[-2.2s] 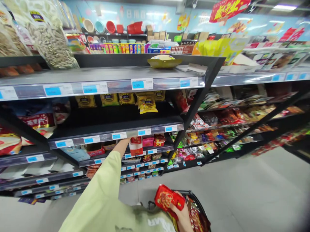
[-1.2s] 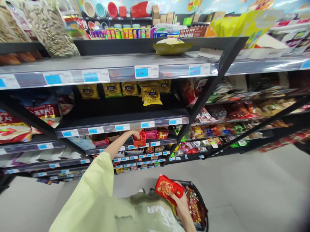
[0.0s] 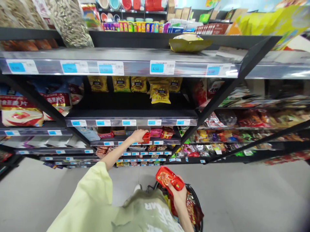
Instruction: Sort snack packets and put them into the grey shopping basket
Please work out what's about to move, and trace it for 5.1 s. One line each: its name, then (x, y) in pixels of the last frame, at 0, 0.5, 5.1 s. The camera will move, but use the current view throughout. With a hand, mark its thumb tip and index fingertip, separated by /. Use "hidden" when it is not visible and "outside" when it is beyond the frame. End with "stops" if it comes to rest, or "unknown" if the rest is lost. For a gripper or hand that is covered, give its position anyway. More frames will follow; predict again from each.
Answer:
red cardboard display box: (145, 137) hidden (142, 128)
bunch of red snack packets: (170, 179) (150, 140) hidden
right hand: (169, 182)/(176, 175) (151, 144)/(151, 137) outside

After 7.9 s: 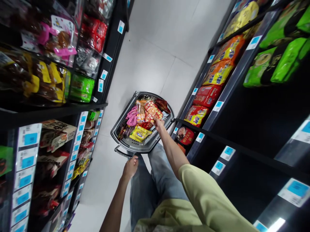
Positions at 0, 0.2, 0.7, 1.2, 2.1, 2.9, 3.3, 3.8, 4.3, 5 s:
bunch of red snack packets with yellow lettering: (154, 112) (153, 116) (161, 186) outside hidden hidden hidden hidden hidden hidden
left hand: (137, 160)/(139, 158) (138, 165)/(141, 162) (152, 200)/(151, 189) unknown
right hand: (152, 116)/(155, 116) (153, 122)/(156, 120) (164, 183)/(165, 170) unknown

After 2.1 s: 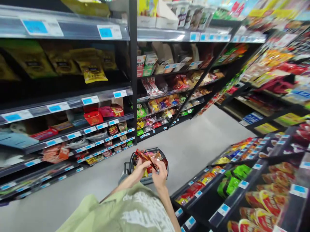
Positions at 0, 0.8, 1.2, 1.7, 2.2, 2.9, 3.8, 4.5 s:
bunch of red snack packets with yellow lettering: (147, 159) (143, 158) (146, 162) (147, 162) (152, 168) (150, 169) (150, 167) (148, 169)
left hand: (150, 161)/(150, 153) (143, 159)/(146, 149) (144, 157)/(150, 155) (141, 162)/(139, 152) (149, 168)/(150, 162) (145, 162)/(149, 163) (146, 163)/(145, 159) (148, 170)/(144, 161)
right hand: (154, 166)/(152, 163) (149, 163)/(148, 156) (152, 167)/(150, 164) (152, 165)/(155, 163) (158, 159)/(157, 159) (158, 159)/(156, 161) (167, 163)/(165, 165) (158, 162)/(154, 161)

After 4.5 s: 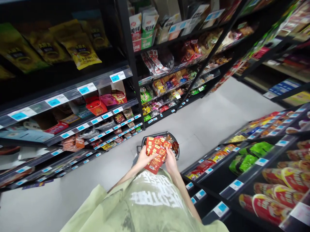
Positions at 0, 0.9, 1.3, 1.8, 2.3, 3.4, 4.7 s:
bunch of red snack packets with yellow lettering: (156, 153) (158, 151) (165, 148) (157, 158) (157, 155) (155, 151) (151, 158)
left hand: (157, 154)/(152, 146) (154, 150)/(154, 151) (164, 160)/(164, 153) (153, 150)/(157, 150) (152, 153)/(152, 147) (149, 148)/(149, 143) (148, 147)/(146, 140)
right hand: (166, 146)/(163, 145) (161, 150)/(159, 148) (164, 151)/(162, 147) (159, 154)/(160, 149) (165, 150)/(165, 148) (157, 151)/(159, 147) (148, 158)/(151, 150)

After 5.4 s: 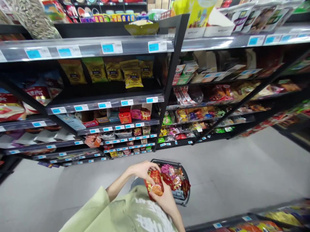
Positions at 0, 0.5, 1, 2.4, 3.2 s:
bunch of red snack packets with yellow lettering: (155, 182) (153, 188) (153, 189) (166, 181) (149, 111)
left hand: (155, 186)/(161, 173) (152, 193)/(152, 185) (151, 196)/(153, 189) (169, 192)/(170, 182) (145, 114)/(152, 112)
right hand: (152, 194)/(155, 180) (153, 192)/(152, 186) (154, 199)/(157, 186) (176, 188)/(174, 172) (185, 192)/(183, 183)

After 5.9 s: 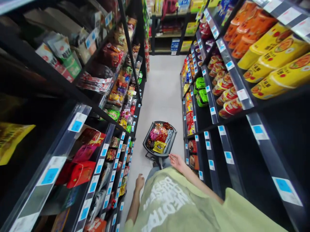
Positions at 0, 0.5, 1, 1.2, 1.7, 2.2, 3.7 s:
right hand: (172, 156)/(172, 154) (183, 148)/(178, 146) (183, 137)/(181, 136) (185, 132)/(183, 131) (179, 122)/(178, 123) (170, 124)/(170, 125) (161, 133)/(164, 130)

